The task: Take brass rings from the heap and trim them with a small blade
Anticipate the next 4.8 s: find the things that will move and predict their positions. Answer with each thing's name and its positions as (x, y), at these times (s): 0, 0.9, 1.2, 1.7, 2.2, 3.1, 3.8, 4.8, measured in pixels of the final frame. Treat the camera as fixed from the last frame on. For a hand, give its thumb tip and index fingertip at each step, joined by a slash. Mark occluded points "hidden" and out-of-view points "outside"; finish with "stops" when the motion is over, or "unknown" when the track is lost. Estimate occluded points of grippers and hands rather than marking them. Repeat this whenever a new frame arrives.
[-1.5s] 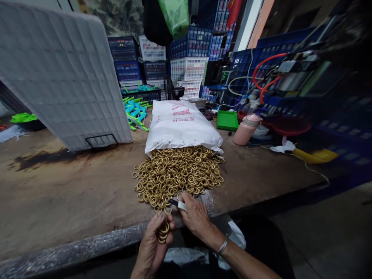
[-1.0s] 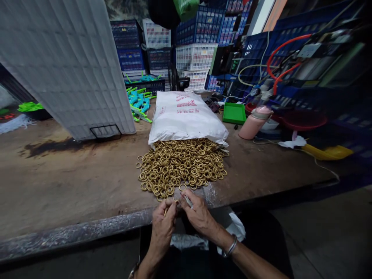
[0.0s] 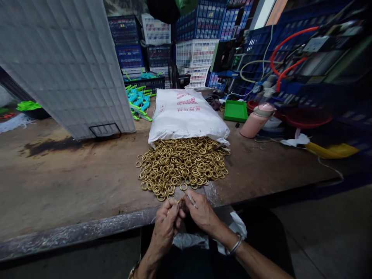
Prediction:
small blade with white handle: (191, 199) (183, 203) (188, 193) (180, 190) (186, 197) (185, 197) (186, 196) (173, 189)
handful of brass rings: hidden hidden (171, 224) (165, 222) hidden hidden (165, 210) (165, 223)
brass ring: (183, 186) (183, 186) (183, 186) (180, 194) (176, 203) (175, 202) (178, 200) hidden
left hand: (178, 203)/(180, 211) (180, 209)/(180, 218) (175, 205)/(180, 213) (168, 206)/(171, 202) (173, 202)/(173, 196) (177, 202)/(178, 208) (174, 200)/(175, 205) (168, 204)/(171, 206)
right hand: (185, 198)/(185, 205) (189, 209)/(183, 208) (194, 199)/(188, 195) (189, 193)/(184, 190) (179, 198)/(182, 207) (177, 199)/(180, 205) (182, 197)/(182, 203) (181, 192)/(174, 186)

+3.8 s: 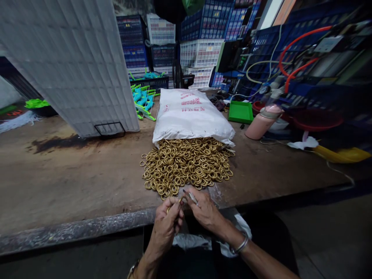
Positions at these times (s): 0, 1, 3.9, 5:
small blade with white handle: (191, 197) (177, 190) (202, 212) (200, 220)
handful of brass rings: (169, 210) (169, 223) hidden hidden
brass ring: hidden (175, 198) (194, 232) (195, 227)
left hand: (179, 200)/(180, 206) (173, 204)/(176, 206) (196, 234)/(194, 241) (198, 228)/(192, 231)
right hand: (186, 197)/(187, 203) (185, 192)/(178, 186) (195, 221)/(194, 226) (211, 233)/(197, 222)

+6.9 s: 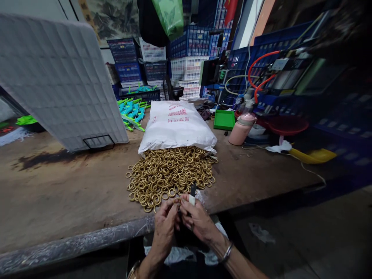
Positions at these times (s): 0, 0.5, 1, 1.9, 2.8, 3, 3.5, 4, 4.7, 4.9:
small blade with white handle: (192, 195) (183, 206) (184, 201) (175, 204) (183, 196) (182, 200) (178, 202) (181, 202) (173, 204) (171, 199)
brass ring: (178, 202) (175, 206) (176, 211) (169, 217) hidden hidden hidden hidden hidden hidden
brass ring: hidden hidden hidden hidden (170, 204) (169, 210) (168, 212) (170, 211) (172, 223) (166, 224)
left hand: (178, 203)/(179, 201) (176, 211)/(178, 211) (176, 211)/(177, 218) (168, 219)/(169, 223) (163, 207)/(164, 207) (165, 206)/(166, 209) (169, 210)/(170, 221) (166, 210)/(168, 218) (169, 222)/(170, 230) (164, 221)/(169, 230)
right hand: (181, 199)/(182, 203) (177, 204)/(178, 210) (179, 205)/(178, 212) (183, 212)/(177, 206) (174, 196)/(175, 203) (173, 204)/(174, 210) (170, 207)/(173, 211) (175, 204)/(175, 211) (180, 209)/(176, 205) (176, 203)/(173, 199)

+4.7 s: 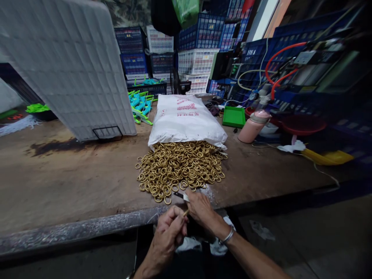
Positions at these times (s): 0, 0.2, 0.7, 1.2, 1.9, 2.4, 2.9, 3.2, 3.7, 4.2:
small blade with white handle: (183, 196) (180, 192) (174, 188) (185, 192) (187, 195) (186, 197) (181, 205) (182, 200) (173, 188) (177, 189)
handful of brass rings: hidden (174, 235) (167, 225) hidden hidden hidden hidden hidden (165, 223) (163, 219)
left hand: (183, 212)/(183, 220) (178, 211)/(182, 220) (169, 207)/(171, 211) (175, 203)/(176, 199) (178, 203)/(181, 206) (178, 201)/(179, 215) (175, 201)/(176, 210) (178, 207)/(178, 218) (167, 203)/(171, 207) (165, 202)/(168, 203)
right hand: (189, 201)/(185, 197) (186, 196)/(182, 191) (179, 191)/(178, 187) (178, 202)/(180, 204) (180, 197)/(180, 206) (179, 197)/(179, 204) (188, 212)/(181, 209) (187, 205)/(183, 202) (178, 190)/(178, 185) (180, 192)/(178, 189)

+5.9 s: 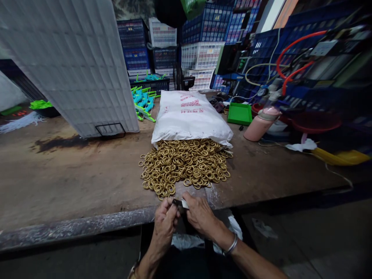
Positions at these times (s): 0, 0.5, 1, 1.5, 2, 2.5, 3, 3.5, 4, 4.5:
small blade with white handle: (181, 203) (176, 188) (175, 184) (181, 197) (184, 191) (182, 195) (181, 203) (178, 203) (173, 187) (181, 186)
handful of brass rings: hidden (163, 230) (161, 223) (163, 215) (165, 208) hidden hidden hidden (165, 228) (163, 221)
brass ring: hidden hidden hidden (174, 196) (174, 198) (173, 199) (173, 199) (170, 203) hidden hidden
left hand: (178, 202)/(176, 208) (165, 208)/(169, 216) (163, 206)/(165, 208) (172, 198)/(175, 204) (176, 200)/(178, 206) (173, 200)/(173, 208) (173, 199)/(173, 204) (174, 205)/(174, 213) (168, 208)/(172, 213) (166, 203)/(167, 206)
right hand: (190, 209)/(184, 203) (177, 190)/(177, 188) (175, 186)/(174, 187) (178, 199)/(175, 199) (177, 193)/(180, 204) (176, 197)/(176, 202) (182, 205)/(179, 207) (188, 206)/(182, 200) (177, 190)/(177, 188) (180, 188)/(180, 190)

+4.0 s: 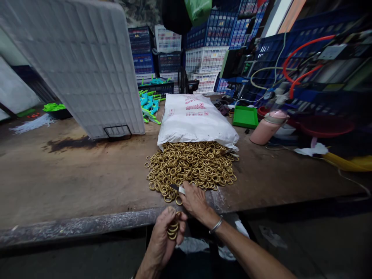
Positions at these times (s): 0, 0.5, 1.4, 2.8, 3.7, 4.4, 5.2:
small blade with white handle: (179, 189) (187, 188) (190, 189) (186, 199) (190, 193) (189, 193) (188, 195)
handful of brass rings: (173, 229) (170, 222) (172, 203) (170, 207) (165, 208) (167, 206) (168, 207)
left hand: (175, 209)/(179, 214) (173, 204)/(174, 207) (182, 194)/(185, 199) (181, 197)/(180, 204) (176, 198)/(174, 204) (178, 198)/(178, 201) (180, 200)/(180, 199)
right hand: (183, 192)/(183, 190) (186, 190)/(186, 192) (183, 190)/(184, 199) (192, 205)/(185, 199) (182, 193)/(182, 198) (181, 193)/(183, 199) (182, 192)/(186, 202)

